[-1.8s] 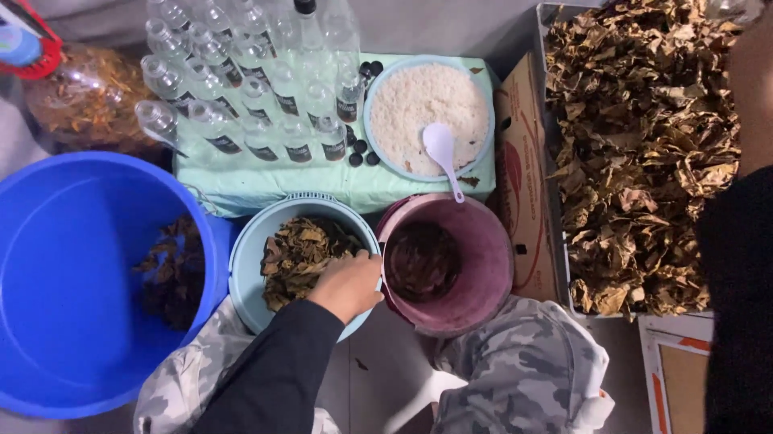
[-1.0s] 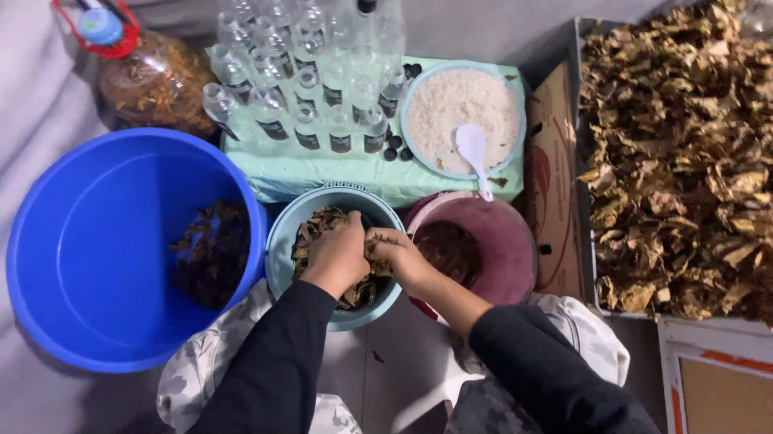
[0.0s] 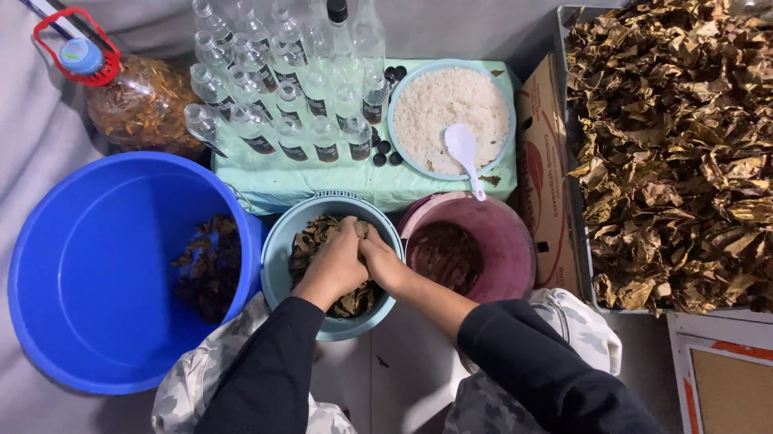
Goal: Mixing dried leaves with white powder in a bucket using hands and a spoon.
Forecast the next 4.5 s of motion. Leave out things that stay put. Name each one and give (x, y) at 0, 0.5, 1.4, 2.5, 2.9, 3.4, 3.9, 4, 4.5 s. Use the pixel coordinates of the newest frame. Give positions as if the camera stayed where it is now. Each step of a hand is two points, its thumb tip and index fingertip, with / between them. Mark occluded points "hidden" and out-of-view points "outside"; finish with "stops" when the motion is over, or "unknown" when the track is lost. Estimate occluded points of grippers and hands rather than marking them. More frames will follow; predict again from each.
handful of dried brown leaves: (361, 234) (361, 246) (359, 241) (363, 246) (363, 243) (360, 236) (360, 249) (362, 254) (371, 251)
left hand: (350, 261)/(348, 220) (345, 254)/(347, 262) (339, 253)/(346, 221) (345, 248)/(352, 224) (350, 248)/(354, 221) (338, 245)/(342, 219) (342, 246)/(343, 220) (345, 244)/(345, 226) (358, 240)/(354, 256)
right hand: (358, 238)/(346, 229) (339, 243)/(350, 238) (353, 257)/(348, 216) (354, 249)/(363, 249) (339, 245)/(353, 242) (341, 240)/(346, 218) (356, 267)/(348, 231) (358, 268)/(352, 244) (374, 258)/(379, 248)

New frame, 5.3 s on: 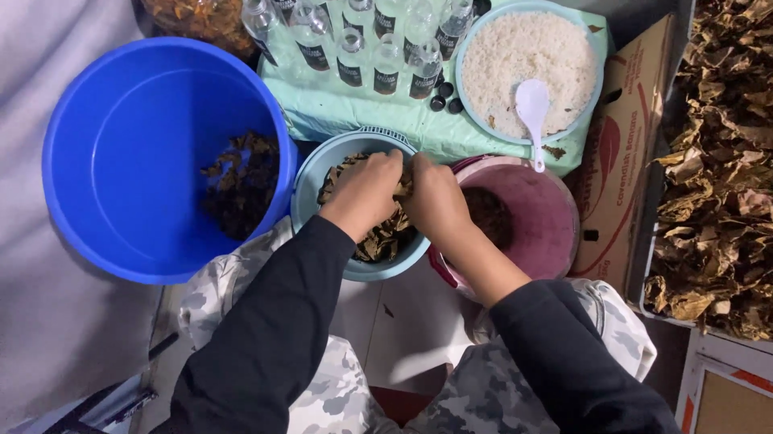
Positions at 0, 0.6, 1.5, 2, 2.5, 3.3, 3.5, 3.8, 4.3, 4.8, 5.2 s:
handful of dried brown leaves: (403, 184) (404, 197) (405, 207) (403, 195) (402, 197) (398, 199) (397, 196) (393, 198) (394, 201) (403, 197) (401, 201)
left hand: (382, 190)/(394, 159) (390, 184)/(398, 176) (388, 194)/(384, 206) (386, 187)/(392, 159) (390, 187)/(386, 198) (385, 185)/(377, 200) (385, 188)/(378, 198) (380, 187)/(373, 179) (383, 188)/(372, 207) (384, 188)/(391, 172) (388, 181)/(381, 202)
right hand: (412, 197)/(416, 177) (405, 199)/(412, 194) (404, 206)/(413, 202) (408, 199)/(411, 174) (409, 195)/(412, 191) (409, 187)/(409, 192) (411, 190)/(408, 190) (400, 197)/(398, 183) (398, 204)/(402, 197) (412, 192)/(411, 177) (403, 191)/(407, 197)

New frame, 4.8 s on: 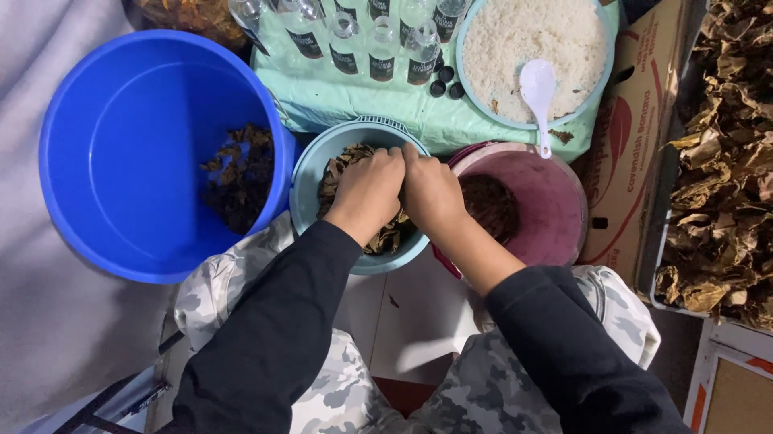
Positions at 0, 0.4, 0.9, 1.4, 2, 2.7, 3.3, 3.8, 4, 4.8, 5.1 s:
handful of dried brown leaves: (402, 188) (401, 192) (393, 190) (378, 214) (374, 220) (526, 159) hidden hidden hidden hidden hidden
dried brown leaf: hidden hidden hidden hidden hidden hidden hidden outside (670, 87) (431, 203) (433, 204)
left hand: (382, 179)/(389, 162) (386, 172)/(379, 194) (377, 179)/(372, 191) (362, 207)/(355, 225) (351, 215)/(350, 226) (512, 163)/(514, 154) (594, 189)/(590, 170) (558, 193)/(554, 163) (527, 197)/(520, 150) (414, 211)/(413, 212) (432, 209)/(412, 224)
right hand: (412, 183)/(410, 168) (403, 182)/(407, 188) (403, 190)/(397, 170) (381, 218)/(381, 211) (370, 229)/(380, 230) (528, 170)/(531, 152) (685, 138)/(689, 130) outside (654, 101)/(638, 91) (429, 213)/(412, 201) (531, 206)/(531, 180)

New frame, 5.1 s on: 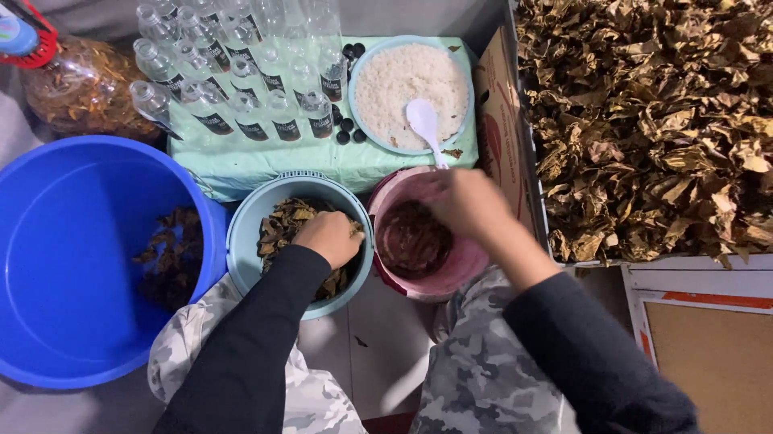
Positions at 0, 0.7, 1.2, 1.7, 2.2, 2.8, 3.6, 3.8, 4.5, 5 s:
dried brown leaf: (355, 229) (375, 230) (375, 219) hidden hidden hidden hidden hidden hidden hidden
small bunch of dried brown leaves: hidden (582, 118) (465, 151) (359, 212) (373, 214) (347, 216) (332, 226) (330, 227) (322, 217) (333, 230)
left hand: (356, 234)/(341, 251) (388, 239)/(370, 232) (388, 230)/(369, 205) (356, 226)/(352, 195) (361, 225)/(358, 208) (336, 217)/(326, 229) (320, 235)/(318, 212) (317, 244)/(319, 202) (309, 223)/(309, 225) (324, 235)/(323, 233)
right hand: (431, 209)/(426, 188) (588, 119)/(580, 104) (466, 166)/(461, 158) (364, 220)/(364, 211) (377, 223)/(371, 218) (351, 212)/(341, 213) (330, 240)/(313, 193) (324, 249)/(312, 196) (332, 220)/(314, 194) (347, 225)/(343, 224)

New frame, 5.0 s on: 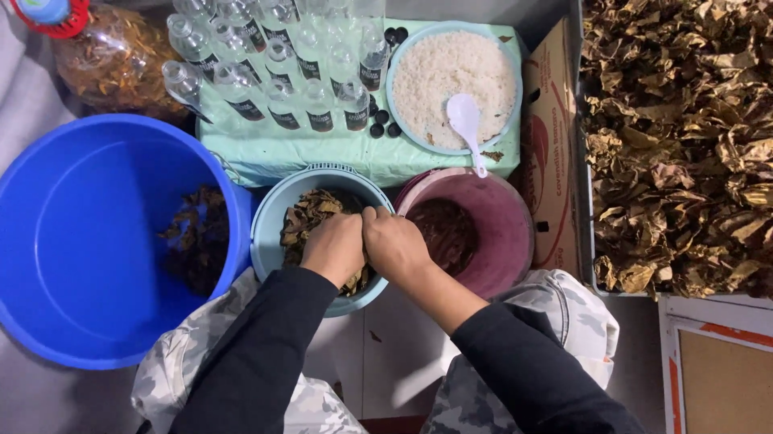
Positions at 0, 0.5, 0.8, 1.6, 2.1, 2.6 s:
left hand: (354, 240)/(353, 238) (351, 241)/(352, 243) (350, 234)/(353, 213) (352, 235)/(349, 248) (349, 231)/(347, 233) (359, 232)/(352, 250)
right hand: (378, 231)/(374, 230) (371, 240)/(375, 238) (358, 236)/(369, 221) (369, 242)/(376, 244) (373, 232)/(361, 211) (376, 232)/(378, 232)

